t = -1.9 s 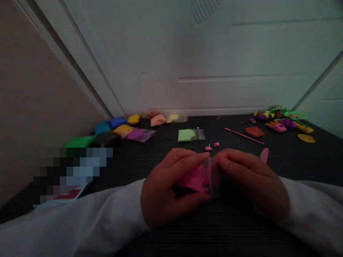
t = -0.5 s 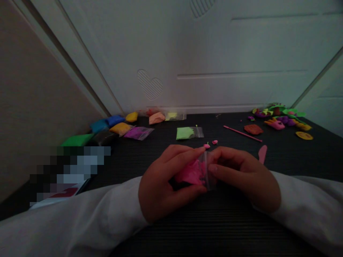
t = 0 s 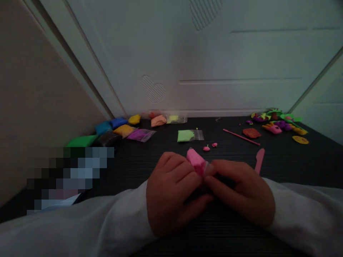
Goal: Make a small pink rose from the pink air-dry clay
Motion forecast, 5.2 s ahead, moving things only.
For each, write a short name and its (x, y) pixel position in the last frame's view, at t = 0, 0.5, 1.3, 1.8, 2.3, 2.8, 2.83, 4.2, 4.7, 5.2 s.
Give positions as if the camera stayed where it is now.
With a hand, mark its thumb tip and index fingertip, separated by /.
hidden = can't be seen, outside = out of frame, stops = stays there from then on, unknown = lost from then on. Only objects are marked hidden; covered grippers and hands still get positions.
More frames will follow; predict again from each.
zip bag of pink clay: (197, 163) (200, 165) (202, 172) (202, 179) (199, 169) (197, 168) (197, 168) (197, 176) (196, 173) (200, 177)
left hand: (206, 193)/(199, 189) (199, 198)/(197, 198) (196, 189)/(191, 198) (197, 189)/(208, 162) (193, 178)/(198, 159) (194, 175)/(197, 162) (194, 175)/(198, 162) (197, 180)/(196, 175) (197, 179)/(193, 172) (199, 182)/(198, 182)
right hand: (208, 182)/(207, 190) (207, 195)/(205, 200) (214, 182)/(219, 190) (216, 180)/(224, 186) (218, 164)/(220, 165) (206, 173)/(197, 165) (206, 174)/(197, 166) (201, 180)/(202, 184) (204, 178)/(199, 170) (203, 182)/(201, 182)

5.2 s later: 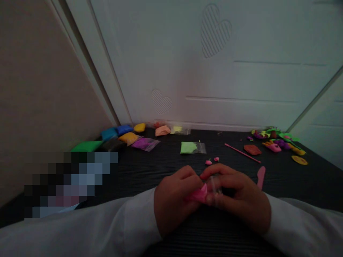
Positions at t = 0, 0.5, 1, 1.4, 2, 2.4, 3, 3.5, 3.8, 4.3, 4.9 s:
zip bag of pink clay: (203, 192) (201, 193) (196, 186) (197, 193) (198, 196) (199, 194) (200, 186) (198, 179) (197, 180) (197, 178) (195, 172)
small piece of pink clay: hidden hidden hidden hidden hidden hidden (241, 174) (237, 162) (243, 179) (248, 169) (247, 169)
left hand: (202, 198)/(201, 197) (197, 198)/(201, 197) (202, 198)/(197, 188) (208, 210)/(199, 199) (207, 215)/(202, 199) (209, 213)/(201, 199) (208, 202)/(201, 192) (208, 195)/(200, 187) (208, 194)/(200, 185) (207, 193)/(200, 185) (206, 185)/(198, 180)
right hand: (207, 198)/(205, 198) (206, 197)/(210, 201) (210, 192)/(203, 184) (215, 197)/(202, 191) (218, 200)/(208, 205) (216, 199)/(204, 203) (246, 171)/(243, 182) (247, 173)/(231, 159) (246, 187)/(237, 184) (244, 180)/(252, 171) (245, 168)/(223, 158)

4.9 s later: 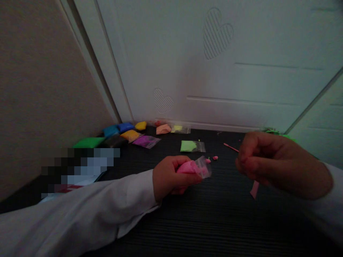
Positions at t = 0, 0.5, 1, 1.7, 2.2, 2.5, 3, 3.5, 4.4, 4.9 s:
zip bag of pink clay: (193, 168) (191, 164) (193, 166) (195, 172) (197, 180) (197, 182) (198, 186) (198, 191) (198, 193) (204, 190)
left hand: (204, 179)/(196, 175) (198, 173)/(194, 168) (189, 174)/(195, 160) (206, 186)/(204, 173) (210, 198)/(209, 180) (211, 201)/(209, 181) (211, 205)/(210, 189) (212, 206)/(212, 194) (213, 210)/(206, 197) (213, 191)/(201, 193)
right hand: (240, 160)/(221, 152) (229, 168)/(234, 170) (212, 166)/(210, 169) (214, 185)/(220, 193) (213, 183)/(212, 186) (215, 185)/(215, 191) (213, 188)/(209, 189) (211, 189)/(208, 192) (209, 187)/(207, 193) (215, 173)/(215, 181)

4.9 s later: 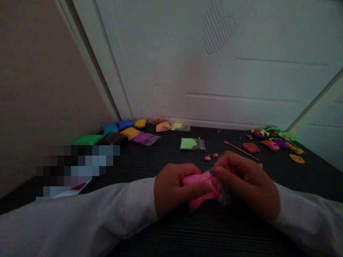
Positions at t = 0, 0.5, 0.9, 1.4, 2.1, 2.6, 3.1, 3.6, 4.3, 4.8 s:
zip bag of pink clay: (205, 189) (203, 189) (209, 170) (209, 168) (207, 175) (210, 186) (187, 169) (164, 145) stops
small piece of pink clay: hidden hidden hidden hidden hidden hidden hidden (212, 166) (208, 183) (210, 183)
left hand: (213, 190)/(201, 192) (210, 190)/(194, 190) (209, 185)/(207, 187) (207, 182)/(202, 190) (211, 187)/(208, 188) (204, 196)/(210, 183) (191, 184)/(197, 178) (165, 153)/(170, 144) (209, 179)/(217, 186) (210, 185)/(213, 185)
right hand: (215, 173)/(216, 180) (213, 171)/(216, 182) (224, 156)/(221, 165) (223, 155)/(220, 165) (218, 158)/(219, 170) (222, 153)/(215, 152) (218, 158)/(221, 168) (214, 168)/(204, 159) (213, 189)/(203, 185) (210, 194)/(205, 180)

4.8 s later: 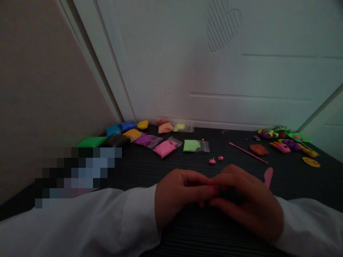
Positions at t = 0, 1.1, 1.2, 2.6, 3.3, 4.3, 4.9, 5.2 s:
small piece of pink clay: (215, 189) (218, 178) (211, 185) (208, 200) hidden (204, 196) (202, 199) (197, 200)
leftover lump of pink clay: hidden (208, 181) (208, 183) (193, 158) (195, 160) stops
left hand: (216, 191)/(219, 192) (212, 183)/(214, 181) (214, 188)/(213, 185) (196, 158)/(200, 167) (197, 159)/(204, 171) (198, 160)/(203, 174) (198, 160)/(204, 174) (195, 158)/(202, 170)
right hand: (216, 202)/(210, 187) (222, 181)/(214, 172) (219, 192)/(212, 182) (216, 212)/(205, 201) (219, 255)/(199, 206) (216, 244)/(200, 195) (216, 254)/(199, 198) (212, 253)/(195, 197)

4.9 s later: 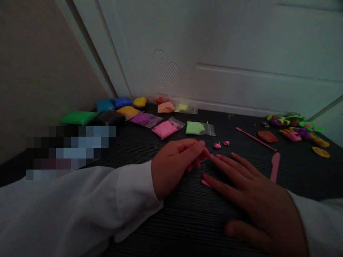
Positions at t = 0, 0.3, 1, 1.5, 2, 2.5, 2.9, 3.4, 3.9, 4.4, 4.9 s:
small piece of pink clay: (206, 183) (201, 184) (201, 194) (200, 195) (199, 184) (200, 193) (201, 180) (201, 188) (201, 197) (200, 195) (196, 189)
leftover lump of pink clay: (203, 143) (201, 142) (200, 141) (199, 138) (197, 135) (198, 136) (197, 136) (198, 137) stops
left hand: (206, 142)/(210, 158) (203, 140)/(209, 153) (202, 138)/(207, 149) (199, 137)/(205, 144) (198, 133)/(203, 139) (199, 135)/(205, 142) (199, 135)/(205, 141) (200, 135)/(206, 143) (201, 136)/(207, 143) (199, 136)/(207, 145) (200, 137)/(207, 146)
right hand: (220, 238)/(203, 182) (216, 236)/(198, 181) (212, 224)/(193, 195) (210, 235)/(190, 197) (210, 227)/(192, 176) (210, 240)/(188, 192) (210, 229)/(192, 178) (210, 227)/(190, 186) (210, 214)/(189, 192) (209, 230)/(190, 191) (209, 234)/(190, 186)

